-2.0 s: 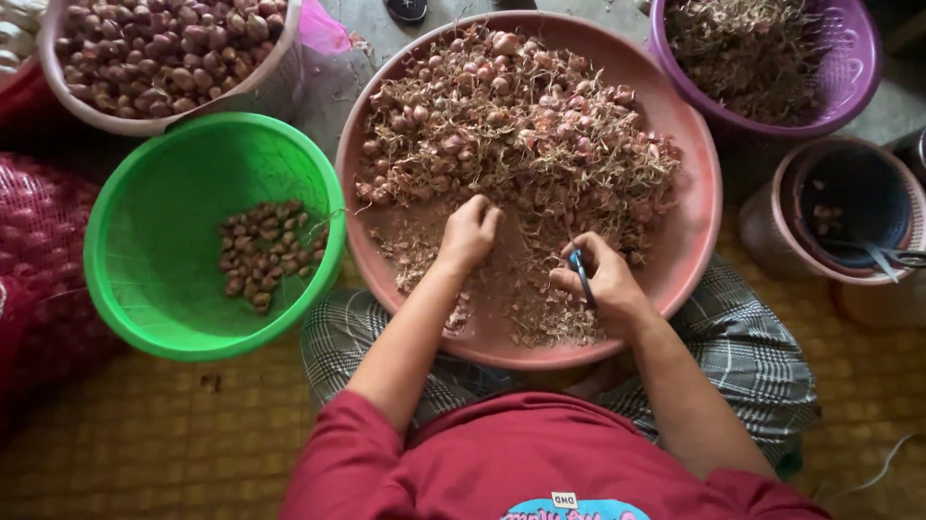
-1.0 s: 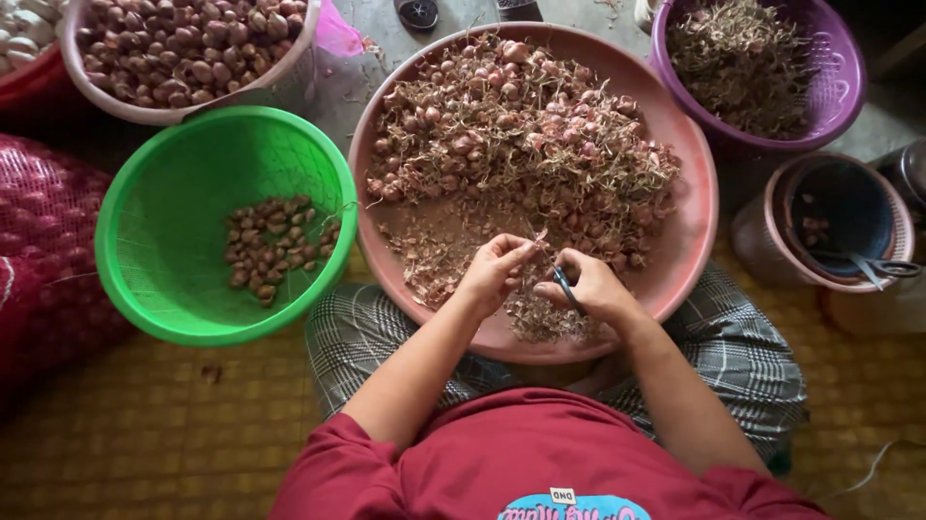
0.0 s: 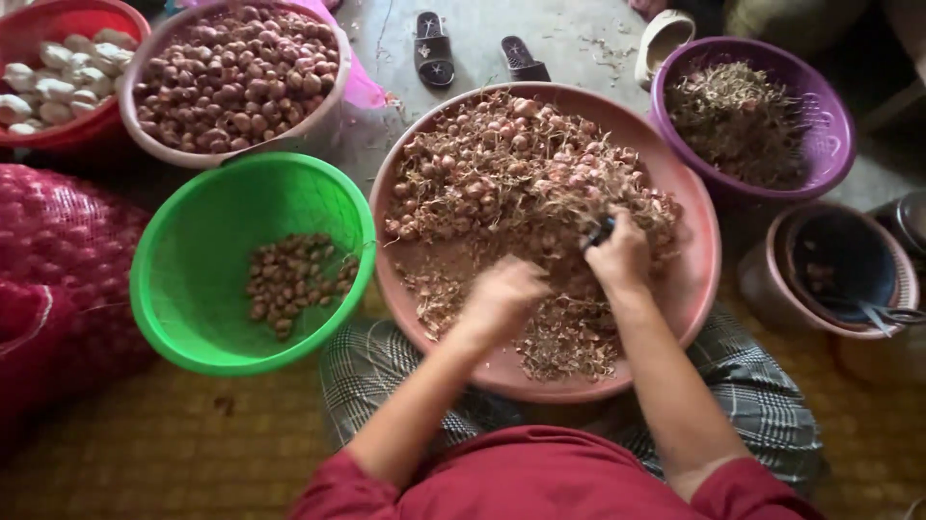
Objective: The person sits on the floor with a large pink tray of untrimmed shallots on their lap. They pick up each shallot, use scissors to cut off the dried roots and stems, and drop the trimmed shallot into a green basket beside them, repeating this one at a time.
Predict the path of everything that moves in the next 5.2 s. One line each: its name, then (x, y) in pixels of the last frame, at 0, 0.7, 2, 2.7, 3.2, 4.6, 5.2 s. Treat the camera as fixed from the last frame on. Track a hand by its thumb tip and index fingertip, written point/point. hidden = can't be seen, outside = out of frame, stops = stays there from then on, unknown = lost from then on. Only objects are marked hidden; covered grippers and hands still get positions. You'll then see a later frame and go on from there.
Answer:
blue-handled scissors: (599, 231) (588, 262) (559, 314) (566, 319) (570, 317) (560, 318) (566, 309)
small shallot with dried roots: hidden (532, 272) (524, 294) (531, 288) (531, 295) (535, 287) (530, 286)
left hand: (531, 299)/(540, 291) (523, 269)/(524, 264) (518, 291)/(521, 287) (524, 289)/(522, 278) (524, 296)/(515, 279) (527, 288)/(530, 279) (524, 291)/(526, 275)
right hand: (586, 229)/(608, 203) (564, 278)/(577, 253) (543, 336)/(559, 323) (549, 343)/(569, 323) (553, 334)/(567, 324) (542, 341)/(560, 320) (548, 333)/(561, 320)

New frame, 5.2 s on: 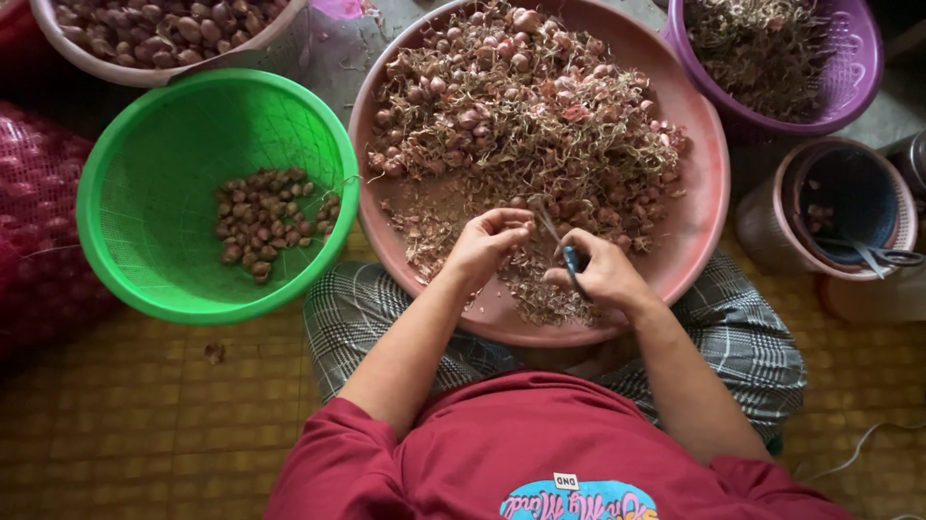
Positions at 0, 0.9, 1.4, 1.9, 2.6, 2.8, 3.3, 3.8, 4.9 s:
blue-handled scissors: (566, 251) (578, 243) (574, 254) (578, 257) (575, 247) (567, 260) (561, 266) (583, 248) (592, 232)
small shallot with dried roots: (528, 227) (501, 218) hidden hidden hidden hidden hidden hidden hidden
small reddish shallot: hidden hidden (520, 212) (522, 210) (521, 215) (528, 214) (533, 238) hidden hidden
left hand: (522, 232)/(524, 215) (502, 204)/(499, 207) (511, 209)/(502, 205) (528, 219)/(520, 204) (516, 215)/(523, 204) (518, 217)/(519, 203) (533, 241)/(528, 235) (520, 229)/(518, 222) (547, 253)/(542, 255)
right hand: (547, 276)/(559, 263) (551, 254)/(561, 253) (550, 267)/(564, 262) (553, 279)/(572, 267) (549, 265)/(564, 256) (544, 279)/(558, 270) (544, 286)/(554, 280) (560, 259)/(568, 255) (558, 248)/(570, 225)

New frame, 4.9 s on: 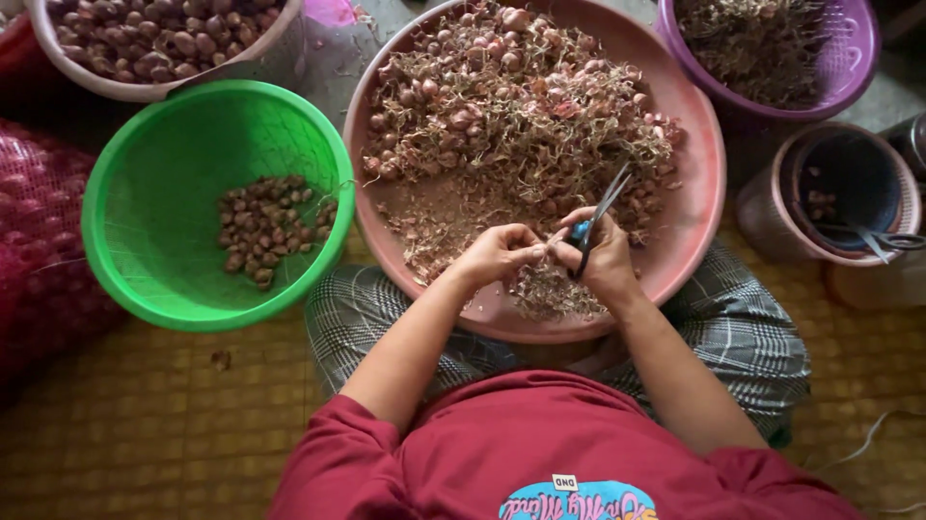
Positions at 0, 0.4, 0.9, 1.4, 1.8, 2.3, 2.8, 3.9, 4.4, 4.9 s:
blue-handled scissors: (587, 227) (568, 262) (567, 263) (577, 228) (563, 263) (563, 266) (557, 221) (565, 264) (603, 236) (606, 235)
small shallot with dried stem: (547, 248) (537, 229) (529, 234) (541, 255) (540, 242) (531, 238) hidden hidden hidden hidden
left hand: (544, 250)/(540, 252) (533, 231)/(528, 230) (532, 235)/(520, 230) (545, 257)/(537, 254) (539, 244)/(534, 242) (534, 242)/(529, 240) (390, 189)/(346, 151) (535, 238)/(534, 229) (529, 222)/(528, 218) (544, 242)/(536, 239)
right hand: (554, 244)/(566, 220) (548, 283)/(566, 262) (546, 279)/(559, 276) (545, 242)/(556, 221) (544, 289)/(563, 267) (545, 282)/(555, 276) (567, 230)/(564, 206) (543, 278)/(556, 276) (577, 249)/(582, 243) (575, 256)/(587, 231)

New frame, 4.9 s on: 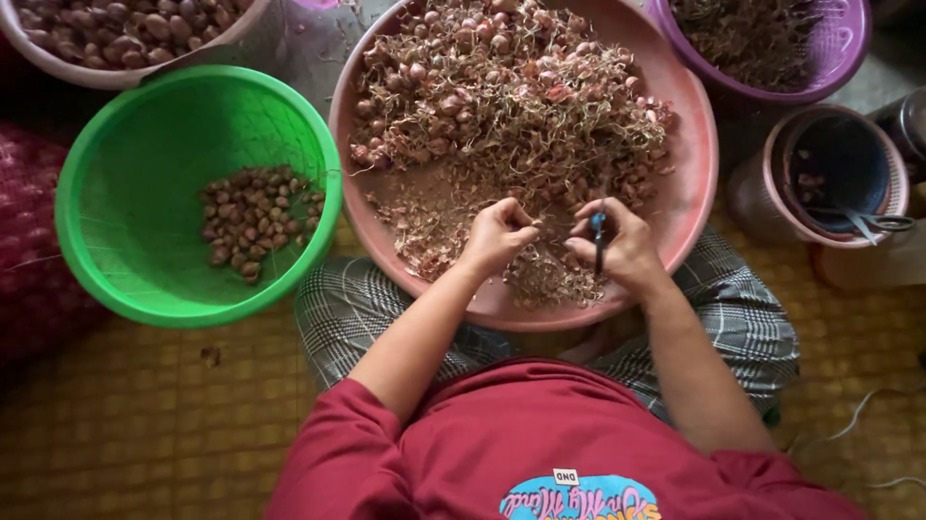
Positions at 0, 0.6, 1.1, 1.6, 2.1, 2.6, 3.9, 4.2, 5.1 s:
blue-handled scissors: (599, 221) (600, 219) (606, 211) (625, 186) (622, 188) (575, 249) (566, 251) (574, 243) (597, 216)
pink shallot: hidden hidden hidden (576, 234) (572, 225) (542, 237) (540, 221) (537, 223) (511, 229)
left hand: (537, 230)/(528, 227) (524, 220)/(524, 219) (529, 229)/(533, 222) (563, 265)/(555, 247) (561, 234)/(567, 225) (548, 235)/(546, 234) (540, 230)/(534, 220) (530, 224)/(530, 218) (540, 226)/(543, 224)
right hand: (569, 243)/(580, 217) (578, 231)/(583, 211) (588, 218)/(596, 197) (581, 204)/(600, 180) (577, 212)/(600, 182) (561, 280)/(579, 250) (544, 273)/(563, 257) (552, 260)/(569, 246) (562, 233)/(580, 210)

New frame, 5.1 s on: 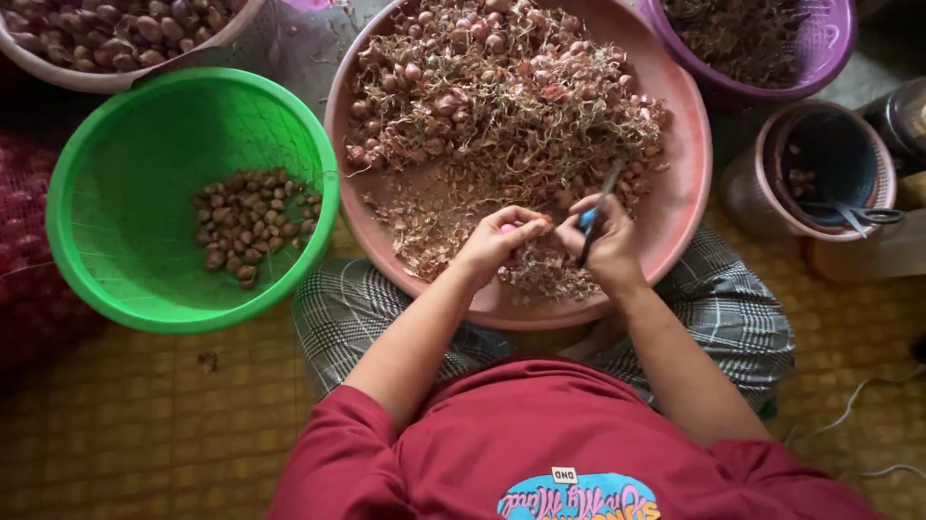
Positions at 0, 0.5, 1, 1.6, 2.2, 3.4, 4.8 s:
blue-handled scissors: (595, 214) (592, 209) (567, 238) (585, 220) (582, 213) (578, 207) (593, 196)
right hand: (560, 231)/(577, 208) (559, 227)/(579, 201) (547, 259)/(568, 246) (559, 231)/(571, 210) (555, 233)/(567, 202) (551, 231)/(558, 197) (566, 210)/(576, 193)

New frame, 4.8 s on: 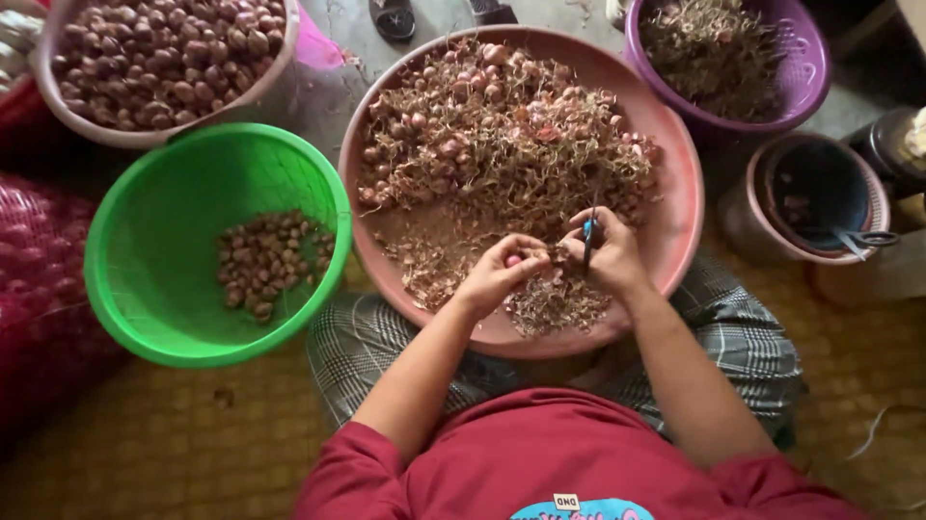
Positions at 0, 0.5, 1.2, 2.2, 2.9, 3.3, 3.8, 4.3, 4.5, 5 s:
blue-handled scissors: (590, 228) (574, 240) (556, 274) (585, 238) (570, 237) (561, 273) (613, 236) (605, 227) (621, 223) (580, 242)
papery-skinned shallot: (554, 253) (540, 257) (526, 249) hidden hidden hidden hidden hidden hidden hidden
small shallot with dried roots: hidden hidden hidden hidden (544, 247) (541, 244) (516, 256) hidden hidden hidden
pale dry-skinned shallot: hidden hidden hidden hidden hidden hidden hidden (594, 241) (605, 238) (561, 253)
left hand: (538, 261)/(541, 251) (539, 260)/(536, 252) (527, 251)/(521, 242) (356, 195)/(354, 202) (535, 245)/(539, 236) (522, 238)/(516, 232) (513, 244)/(511, 239) (528, 254)/(530, 246) (541, 259)/(545, 249) (545, 255)/(552, 243)
right hand: (565, 242)/(574, 225) (547, 255)/(557, 231) (540, 297)/(562, 277) (586, 251)/(593, 224) (544, 253)/(563, 223) (546, 292)/(560, 274) (587, 247)/(597, 234) (587, 240)/(598, 215) (597, 240)/(612, 214) (563, 264)/(570, 236)

